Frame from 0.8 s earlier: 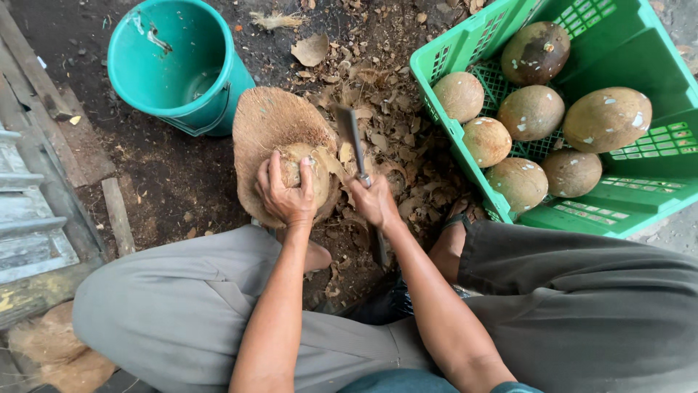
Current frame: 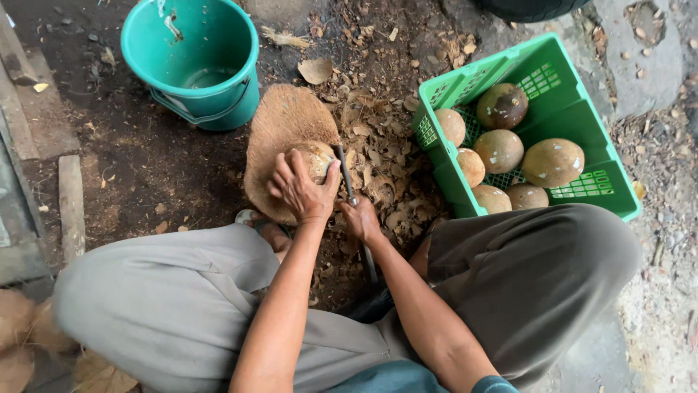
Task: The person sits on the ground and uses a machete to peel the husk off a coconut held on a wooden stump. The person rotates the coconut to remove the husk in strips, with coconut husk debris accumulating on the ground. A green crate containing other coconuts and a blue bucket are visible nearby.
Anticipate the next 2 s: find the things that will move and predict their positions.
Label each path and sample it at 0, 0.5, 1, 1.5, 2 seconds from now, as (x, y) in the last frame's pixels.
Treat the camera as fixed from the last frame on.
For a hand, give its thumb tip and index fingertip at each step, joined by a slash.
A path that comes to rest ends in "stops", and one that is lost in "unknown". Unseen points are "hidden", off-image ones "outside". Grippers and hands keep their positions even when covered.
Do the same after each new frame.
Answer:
partly peeled coconut: (312, 166) (314, 174) (303, 175) (265, 180) (299, 159)
dark machete: (352, 200) (356, 195) (342, 195) (291, 213) (346, 199)
left hand: (338, 164)/(297, 151) (339, 201)/(295, 149) (326, 202)/(282, 153) (285, 205)/(249, 161) (314, 156)/(276, 135)
right hand: (336, 207)/(345, 219) (348, 212)/(355, 219) (332, 208)/(333, 207) (285, 225)/(289, 233) (337, 203)/(341, 211)

